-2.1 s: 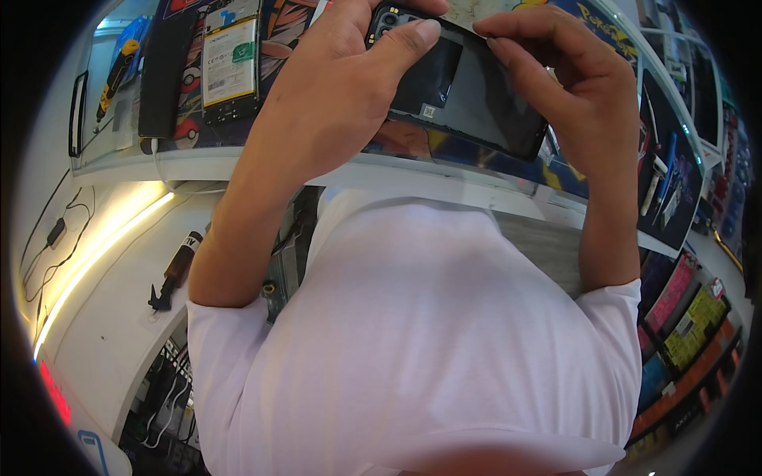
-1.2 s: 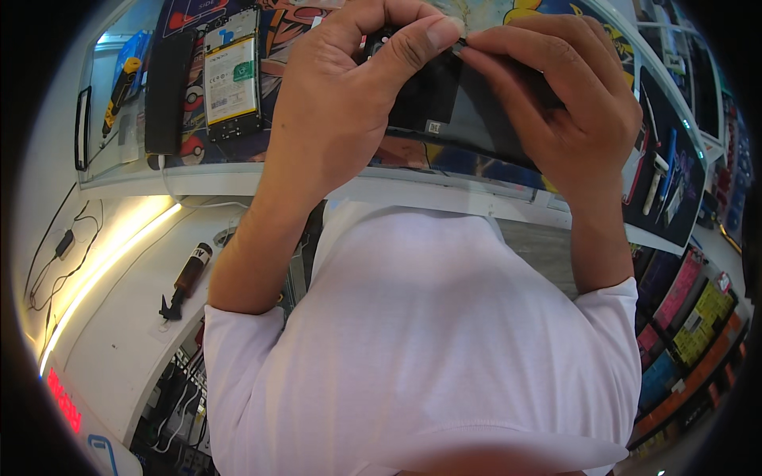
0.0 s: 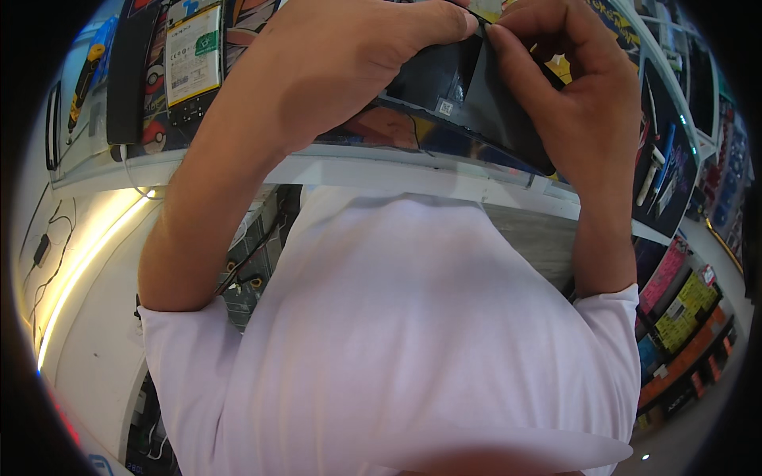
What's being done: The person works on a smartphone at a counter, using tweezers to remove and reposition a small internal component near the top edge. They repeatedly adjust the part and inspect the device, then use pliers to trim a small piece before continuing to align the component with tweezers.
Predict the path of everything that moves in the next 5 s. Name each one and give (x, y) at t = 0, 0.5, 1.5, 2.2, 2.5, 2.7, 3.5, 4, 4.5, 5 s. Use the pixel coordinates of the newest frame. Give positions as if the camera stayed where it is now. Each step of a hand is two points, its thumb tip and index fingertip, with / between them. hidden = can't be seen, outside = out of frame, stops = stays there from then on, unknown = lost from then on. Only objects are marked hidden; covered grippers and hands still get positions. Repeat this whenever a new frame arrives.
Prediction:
black phone back cover: (464, 81) (461, 74) (455, 75) (450, 82) (454, 83) (456, 84) (466, 97) (462, 107) (464, 84) (465, 65)
tiny dark phone side button: (483, 25) (478, 22) (474, 22) (473, 26) (469, 25) (467, 25) (480, 36) (477, 50) (474, 28) hidden
left hand: (483, 3)/(455, 7) (494, 9)/(458, 21) (479, 21)/(452, 20) (464, 24)/(438, 20) (472, 16)/(450, 15) (470, 19)/(451, 15) (476, 29)/(456, 27) (462, 42)/(458, 40) (449, 11)/(446, 13) outside/(432, 1)
right hand: (500, 36)/(520, 35) (496, 35)/(516, 31) (495, 38)/(517, 36) (484, 40)/(510, 36) (480, 44)/(504, 31) (475, 44)/(480, 22) (501, 66)/(500, 43) (503, 68)/(496, 58) (512, 54)/(513, 22) (509, 55)/(504, 24)

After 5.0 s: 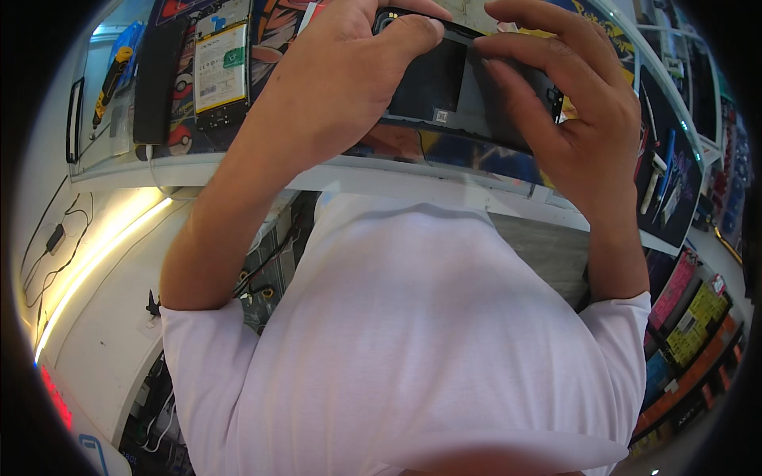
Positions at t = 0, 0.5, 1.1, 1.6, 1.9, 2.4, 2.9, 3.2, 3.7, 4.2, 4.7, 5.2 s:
black phone back cover: (464, 81) (416, 79) (415, 60) (436, 61) (437, 64) (435, 56) (447, 45) (452, 45) (457, 48) (456, 49) (455, 46) (456, 53)
dark blue tweezers: hidden hidden (534, 111) (608, 92) (519, 46) (513, 47) (506, 46) (508, 43) (516, 36) (524, 43) (508, 39) (513, 38)
left hand: (433, 22)/(434, 24) (338, 28)/(351, 15) (339, 11)/(357, 2) (367, 7)/outside (378, 8)/(388, 1) (376, 0)/outside outside outside outside outside outside outside
right hand: (501, 69)/(495, 41) (533, 58)/(544, 27) (529, 113)/(540, 100) (607, 111)/(603, 63) (541, 70)/(523, 28) (547, 81)/(534, 34) (524, 78)/(525, 37) (530, 77)/(526, 36) (543, 75)/(544, 33) (544, 82)/(547, 39) (532, 76)/(534, 38) (541, 77)/(538, 38)

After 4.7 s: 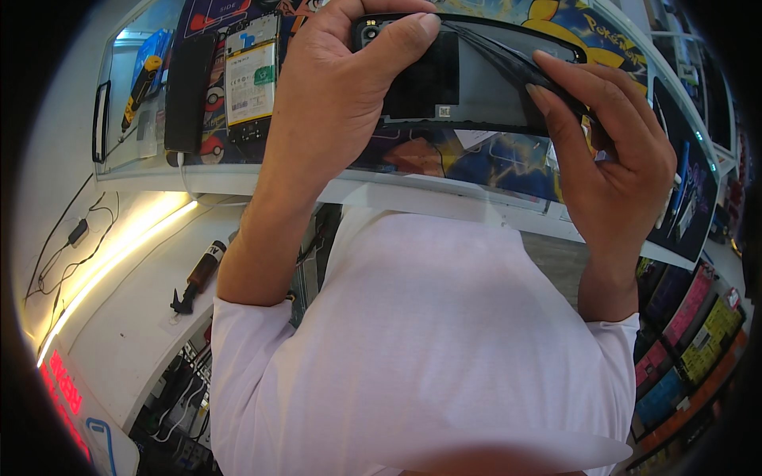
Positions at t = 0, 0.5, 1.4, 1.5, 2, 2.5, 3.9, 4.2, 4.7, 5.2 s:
black phone back cover: (469, 71) (470, 79) (471, 89) (471, 88) (471, 89) (472, 88) (475, 97) (485, 112) (488, 122) (467, 126)
dark blue tweezers: (518, 63) (523, 63) (529, 68) (528, 66) (530, 66) (530, 66) (543, 83) (584, 31) (522, 64) (502, 182)
left hand: (428, 12)/(417, 13) (442, 18)/(436, 19) (440, 38)/(425, 32) (439, 37)/(428, 22) (434, 39)/(428, 23) (437, 39)/(426, 29) (435, 38)/(423, 28) (453, 58)/(449, 42) (469, 75)/(457, 55) (470, 90)/(433, 55)
right hand: (542, 99)/(542, 62) (550, 99)/(545, 62) (554, 102)/(546, 64) (557, 101)/(547, 63) (564, 100)/(551, 62) (561, 99)/(549, 60) (575, 111)/(576, 63) (556, 77)/(573, 50) (507, 86)/(557, 90) (499, 115)/(539, 139)

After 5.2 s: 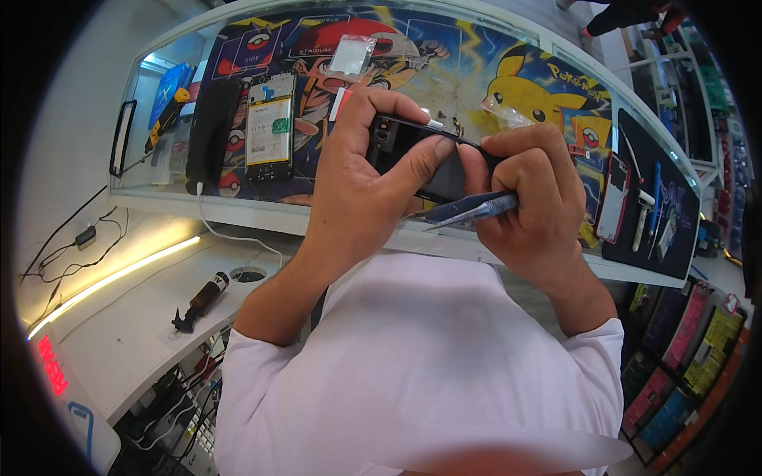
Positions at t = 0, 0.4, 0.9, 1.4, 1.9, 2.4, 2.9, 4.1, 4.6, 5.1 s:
black phone back cover: (443, 169) (438, 169) (446, 192) (409, 155) (448, 135) (432, 118) (422, 106) (402, 90) (404, 92) (395, 93)
dark blue tweezers: (472, 211) (471, 114) (457, 172) (522, 135) (552, 161) (562, 173) (566, 185) hidden hidden hidden
left hand: (445, 141)/(418, 114) (416, 133)/(395, 116) (436, 145)/(414, 125) (388, 116)/(373, 101) (441, 98)/(424, 83) (430, 80)/(419, 50) (418, 63)/(405, 32) (391, 47)/(381, 24) (391, 49)/(378, 23) (380, 48)/(371, 25)
right hand: (467, 159)/(498, 173) (450, 153)/(471, 138) (451, 200)/(482, 163) (523, 136)/(531, 140) (515, 137)/(487, 129) (497, 135)/(481, 138) (524, 128)/(495, 119) (505, 134)/(501, 141) (502, 139)/(507, 146) (491, 146)/(496, 161)

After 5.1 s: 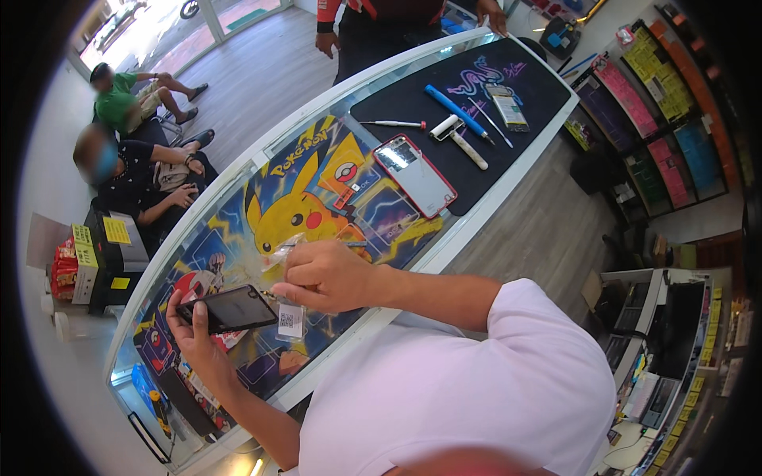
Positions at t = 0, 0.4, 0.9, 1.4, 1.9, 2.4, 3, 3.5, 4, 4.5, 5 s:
black phone back cover: (230, 311) (234, 306) (226, 308) (251, 271) (240, 276) (217, 282) (257, 415) (311, 446) (340, 453) (364, 456) (351, 442)
left hand: (195, 304)/(181, 289) (203, 300)/(188, 289) (198, 303)/(180, 292) (214, 280)/(193, 268) (213, 273)/(192, 266) (195, 289)/(179, 296) (228, 441)/(213, 436) (288, 465)/(266, 456) (317, 471)/(290, 461) (339, 470)/(303, 464) (324, 454)/(288, 446)
right hand: (282, 295)/(302, 288) (285, 291)/(297, 284) (350, 138)/(352, 115) (473, 48)/(468, 37) (426, 31)/(438, 43) (300, 153)/(299, 148) (342, 326)/(341, 320) (405, 258)/(401, 247) (388, 238)/(382, 218) (385, 216)/(381, 203) (385, 246)/(384, 241)

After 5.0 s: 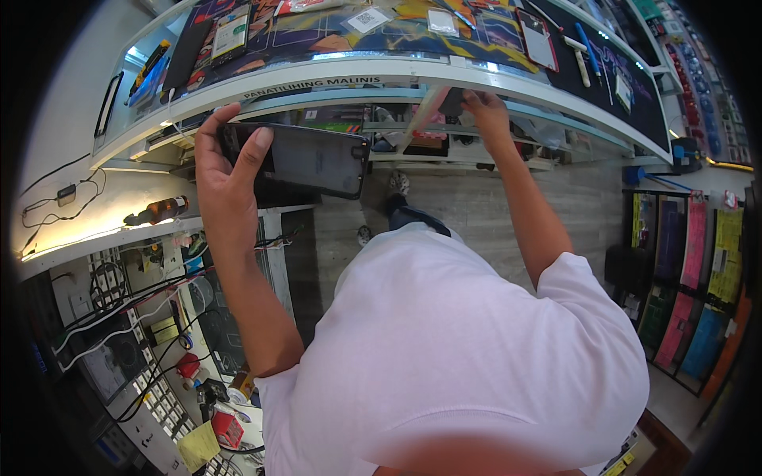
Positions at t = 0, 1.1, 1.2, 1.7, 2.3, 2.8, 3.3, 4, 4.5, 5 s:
black phone back cover: (298, 156) outside outside outside outside stops
left hand: (264, 126)/(237, 104) (367, 9)/outside outside outside outside outside stops
right hand: (464, 89)/(463, 92) outside outside outside outside outside outside outside outside outside

